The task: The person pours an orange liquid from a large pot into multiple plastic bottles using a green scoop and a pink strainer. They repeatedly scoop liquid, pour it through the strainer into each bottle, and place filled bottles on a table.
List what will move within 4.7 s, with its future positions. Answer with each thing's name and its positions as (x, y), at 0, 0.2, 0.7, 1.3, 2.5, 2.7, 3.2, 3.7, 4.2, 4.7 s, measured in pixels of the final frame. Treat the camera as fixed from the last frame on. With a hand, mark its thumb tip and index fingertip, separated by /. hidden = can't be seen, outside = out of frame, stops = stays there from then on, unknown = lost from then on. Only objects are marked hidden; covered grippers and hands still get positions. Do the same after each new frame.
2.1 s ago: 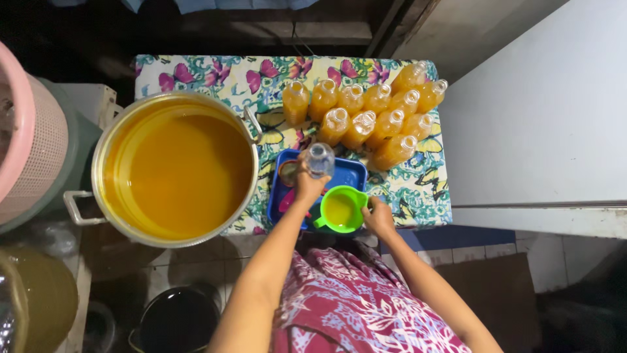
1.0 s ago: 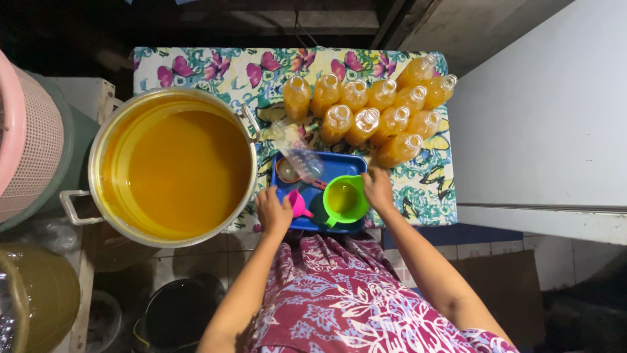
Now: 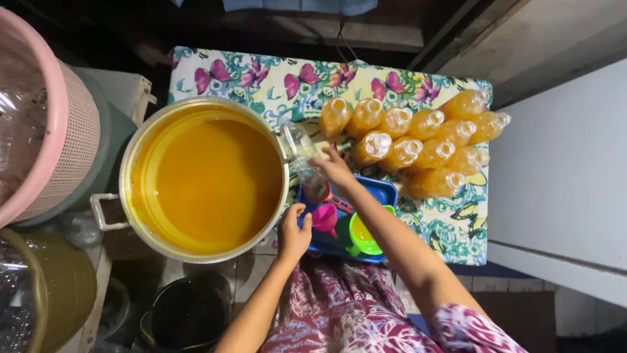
clear plastic bottle: (306, 157) (349, 175) (433, 211) (351, 217) (338, 199) (326, 203) (327, 214) stops
pink funnel: (324, 218) (330, 216) (324, 235) (324, 235) (324, 235) (324, 235) (324, 235) (323, 243) (316, 245) (346, 234)
small pinkish-red strainer with handle: (315, 188) (315, 188) (315, 188) (315, 188) (315, 188) (315, 188) (322, 196) (342, 201) (321, 229) (353, 223)
blue plastic tray: (346, 218) (342, 217) (342, 217) (342, 217) (348, 221) (353, 222) (351, 228) (343, 232) stops
left hand: (310, 213)/(303, 204) (333, 218)/(329, 202) (354, 234)/(356, 215) (370, 210)/(348, 176) (330, 245)/(314, 242) (331, 236)/(317, 234) (317, 246)/(308, 245) (337, 249)/(319, 236) (317, 253)/(318, 246) (322, 240)/(314, 227)
right hand: (305, 158)/(319, 143) (365, 197)/(355, 173) (397, 224)/(426, 199) (365, 224)/(377, 188) (370, 217)/(374, 191) (328, 209)/(326, 194) (318, 213)/(321, 213) (346, 217)/(343, 215) (332, 253)/(328, 243) (361, 223)/(359, 221)

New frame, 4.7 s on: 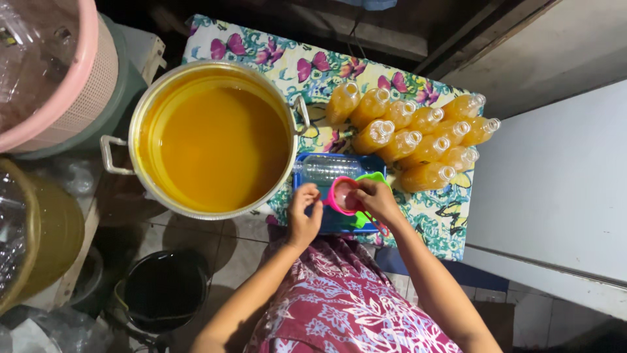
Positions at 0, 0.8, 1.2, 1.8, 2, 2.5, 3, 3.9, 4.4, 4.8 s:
green plastic scoop: (370, 192) (370, 192) (370, 192) (370, 192) (372, 193) (404, 186) (390, 188) (393, 166) (347, 152) (289, 150)
clear plastic bottle: (328, 168) (334, 164) (336, 173) hidden hidden hidden (323, 182) hidden hidden hidden
pink funnel: (343, 196) (379, 186) (354, 161) (337, 168) (335, 167) (342, 174) (343, 173) (344, 179) stops
small pinkish-red strainer with handle: (346, 194) (385, 186) (355, 160) (336, 167) (335, 166) (342, 172) stops
left hand: (320, 200)/(314, 186) (342, 171)/(326, 145) (339, 183)/(334, 154) (336, 181)/(332, 149) (334, 175)/(336, 150) (339, 186)/(343, 159) (338, 186)/(339, 160) (364, 221)/(356, 216) (342, 188)/(332, 187) (298, 182)/(292, 180)
right hand: (355, 192)/(352, 190) (393, 184)/(388, 183) (369, 156)/(372, 152) (373, 205)/(372, 211) (366, 198)/(364, 202) (432, 179)/(434, 176) (415, 169)/(420, 163) (431, 174)/(425, 157) (337, 189)/(350, 166) (295, 186)/(301, 176)

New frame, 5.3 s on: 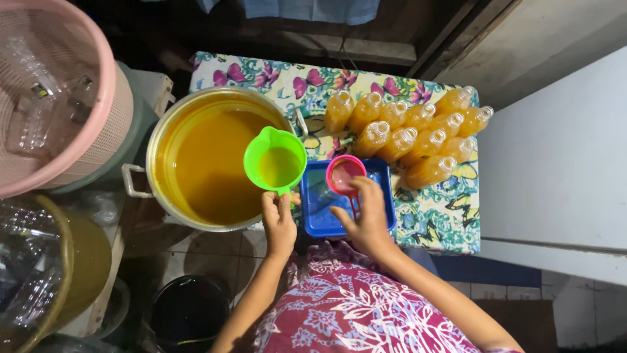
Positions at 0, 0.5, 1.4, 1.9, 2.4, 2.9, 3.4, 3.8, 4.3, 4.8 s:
green plastic scoop: (275, 161) (278, 165) (312, 176) (319, 175) (323, 171) (313, 162) (334, 171) (339, 168) (332, 166) (328, 167)
pink funnel: (346, 176) (346, 176) (346, 176) (346, 176) (346, 176) (346, 176) (385, 176) (392, 174) (387, 172) (387, 172)
small pinkish-red strainer with handle: (346, 175) (343, 177) (341, 180) (342, 182) (346, 179) (340, 179) (376, 176) (381, 175) (374, 174) (374, 174)
left hand: (285, 196)/(286, 198) (256, 189)/(249, 200) (302, 180)/(283, 181) (319, 179)/(302, 174) (307, 169)/(290, 171) (283, 168)/(268, 174) (303, 176)/(289, 181) (309, 172)/(296, 175) (303, 171)/(290, 175) (300, 172)/(287, 175)
right hand: (334, 211)/(350, 186) (386, 208)/(383, 200) (396, 191)/(392, 186) (395, 193)/(391, 188) (406, 190)/(389, 189) (348, 211)/(363, 183) (351, 196)/(358, 182) (356, 196)/(371, 179) (376, 213)/(380, 211) (382, 210)/(389, 190)

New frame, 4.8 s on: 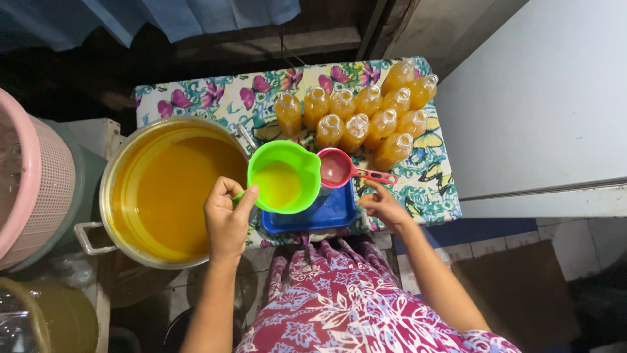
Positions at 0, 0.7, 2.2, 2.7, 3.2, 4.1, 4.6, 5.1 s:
green plastic scoop: (283, 176) (291, 172) (303, 166) (303, 167) (301, 165) (302, 162) stops
left hand: (255, 188)/(242, 196) (279, 172)/(260, 178) (301, 166)/(283, 162) (301, 167)/(284, 163) (301, 166)/(285, 161) (306, 164)/(291, 158) (308, 164)/(294, 155) (314, 166)/(301, 157)
right hand: (357, 201)/(360, 179) (385, 173)/(379, 170) stops

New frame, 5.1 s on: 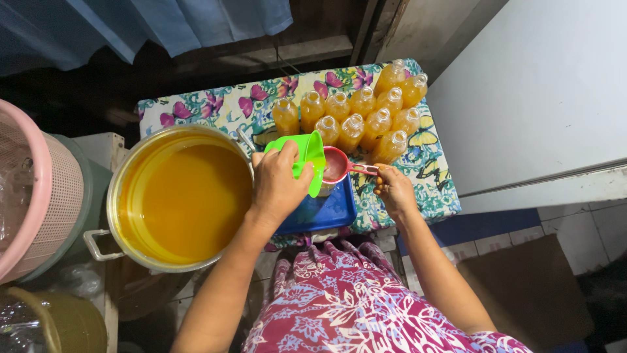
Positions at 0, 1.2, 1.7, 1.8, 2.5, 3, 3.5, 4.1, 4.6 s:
green plastic scoop: (302, 159) (302, 159) (303, 158) (303, 158) (313, 149) (257, 159) (186, 206) (191, 202) (208, 196)
small pinkish-red strainer with handle: (332, 165) (332, 167) (332, 167) (333, 167) (341, 167) (343, 159) (358, 144) (358, 148) (356, 150)
left hand: (311, 165)/(298, 157) (316, 168)/(305, 160) (318, 169)/(309, 160) (320, 169)/(311, 161) (335, 173)/(333, 166) (250, 164)/(231, 173) (202, 206)/(178, 197) (206, 207)/(196, 203) (193, 205)/(187, 216)
right hand: (382, 169)/(374, 167) (380, 169)/(372, 168) (380, 170)/(373, 168) (380, 170)/(373, 168) (382, 167)/(374, 167) (395, 162)/(388, 162) (410, 143)/(405, 145) (410, 147)/(406, 149) (407, 150)/(402, 152)

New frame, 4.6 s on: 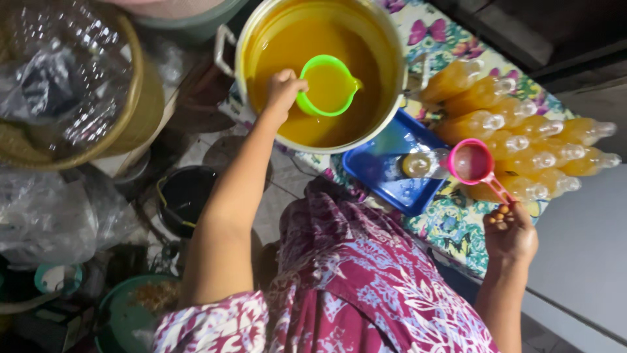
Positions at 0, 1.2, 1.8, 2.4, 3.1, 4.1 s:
green plastic scoop: (326, 85) (424, 131) (434, 133) (440, 135) (438, 135) (431, 133)
small pinkish-red strainer with handle: (471, 162) (440, 155) (436, 156) stops
left hand: (308, 81)/(296, 87) (396, 115)/(384, 114) (407, 116)/(397, 113) (415, 117)/(405, 114) (414, 117)/(404, 114) (410, 114)/(399, 111)
right hand: (518, 203)/(512, 201) (477, 199)/(471, 194) (473, 198)/(468, 193) stops

